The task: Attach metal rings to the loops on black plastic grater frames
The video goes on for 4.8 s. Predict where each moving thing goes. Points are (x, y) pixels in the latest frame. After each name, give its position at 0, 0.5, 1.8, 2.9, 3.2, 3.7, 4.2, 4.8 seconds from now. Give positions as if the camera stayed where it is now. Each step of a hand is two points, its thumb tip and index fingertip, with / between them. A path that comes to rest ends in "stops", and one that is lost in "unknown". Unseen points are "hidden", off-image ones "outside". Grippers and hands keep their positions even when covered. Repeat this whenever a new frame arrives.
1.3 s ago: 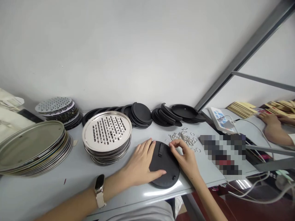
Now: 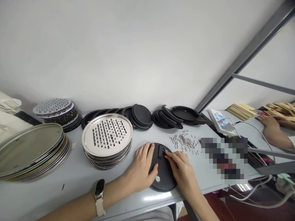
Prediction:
small metal ring: (164, 150) (165, 150) (167, 151) (158, 153) (158, 157) (160, 156) (160, 149) (161, 152)
left hand: (155, 165)/(155, 146) (156, 165)/(156, 145) (155, 164)/(156, 145) (154, 157)/(160, 147) (155, 157)/(160, 156) (153, 154)/(157, 157) (158, 146)/(159, 148) (158, 150)/(161, 154)
right hand: (169, 155)/(164, 152) (168, 154)/(167, 152) (172, 153)/(171, 154) (164, 155)/(161, 153) (164, 158)/(161, 159) (179, 147)/(175, 146) (178, 148)/(175, 149) (177, 152)/(179, 154)

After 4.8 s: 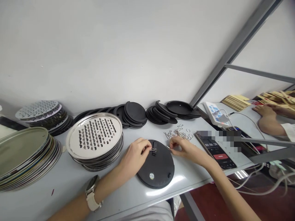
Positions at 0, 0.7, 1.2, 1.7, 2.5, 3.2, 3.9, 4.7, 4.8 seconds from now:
small metal ring: (168, 147) (155, 153) stops
left hand: (150, 148)/(153, 151) (150, 151)/(152, 153) (154, 150)/(156, 151) (154, 151)/(156, 152) (154, 150)/(156, 151) (154, 150)/(156, 151) (154, 150)/(157, 152) (152, 145)/(154, 145) (151, 145)/(152, 145)
right hand: (171, 148)/(172, 150) (158, 154)/(159, 160) (158, 156)/(159, 161) (158, 157)/(160, 163) (158, 158)/(159, 164) (158, 158)/(158, 164) (158, 157)/(157, 163) (158, 158)/(158, 161) (161, 157)/(160, 159)

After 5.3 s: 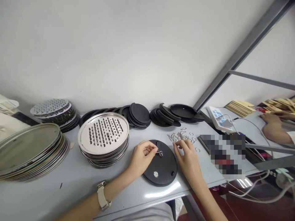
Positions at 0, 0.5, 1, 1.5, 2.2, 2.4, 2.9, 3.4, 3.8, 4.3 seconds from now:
small metal ring: (159, 153) (157, 152) (164, 147) (157, 145) (156, 144) (158, 142) (158, 143) (161, 144) stops
left hand: (158, 149)/(158, 150) (156, 149)/(156, 148) (153, 149)/(155, 150) (152, 150)/(155, 150) (151, 151)/(157, 140) (151, 152)/(157, 142) (150, 152)/(159, 141) (150, 153)/(162, 142) stops
right hand: (175, 144)/(175, 147) (161, 151)/(161, 155) (167, 151)/(169, 154) (163, 145)/(162, 147) (163, 145)/(159, 145) (164, 145)/(161, 145) (164, 145)/(161, 145) (165, 146)/(164, 147) stops

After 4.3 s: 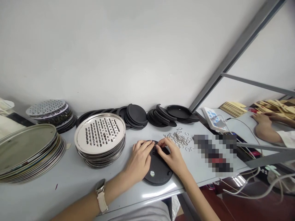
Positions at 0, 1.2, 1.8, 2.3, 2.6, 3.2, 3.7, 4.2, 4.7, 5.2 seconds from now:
left hand: (148, 153)/(156, 143) (147, 153)/(158, 142) (149, 152)/(152, 141) stops
right hand: (159, 145)/(159, 147) (158, 146)/(159, 148) (165, 148)/(161, 151) (165, 147)/(156, 149) (171, 149)/(162, 150) (165, 147)/(155, 146) (165, 149)/(155, 146) (167, 150)/(159, 149) (166, 147)/(157, 145) (161, 147)/(155, 145)

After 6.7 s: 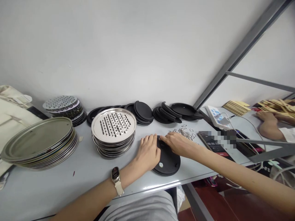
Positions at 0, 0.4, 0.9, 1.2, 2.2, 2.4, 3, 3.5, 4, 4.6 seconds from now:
left hand: (157, 146)/(158, 135) (157, 147)/(158, 135) (157, 146)/(158, 135) (158, 145)/(163, 138) (159, 141)/(162, 146) (159, 141)/(161, 146) (157, 141)/(163, 147) (156, 144)/(163, 148) (160, 142)/(163, 147) (159, 141)/(163, 145)
right hand: (171, 141)/(164, 140) (169, 142)/(164, 141) (170, 141)/(168, 142) (171, 140)/(165, 140) (167, 136)/(164, 134) (163, 138)/(161, 137) (164, 138)/(159, 135) (165, 139)/(159, 134) (165, 139)/(159, 135) (165, 138)/(160, 136)

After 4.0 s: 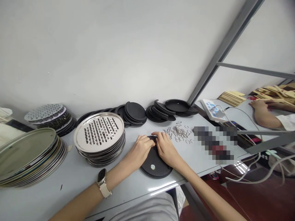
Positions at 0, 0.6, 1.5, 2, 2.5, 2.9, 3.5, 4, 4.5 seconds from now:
small metal ring: hidden (155, 143) (156, 147) (157, 148) (158, 149) (159, 149) (157, 148) stops
right hand: (158, 140)/(152, 136) (158, 139)/(153, 138) (161, 148)/(162, 151) (162, 149)/(164, 151) (160, 148)/(161, 150) (161, 147)/(162, 151) (158, 149)/(160, 153) (161, 147)/(166, 154) (159, 146)/(164, 153)

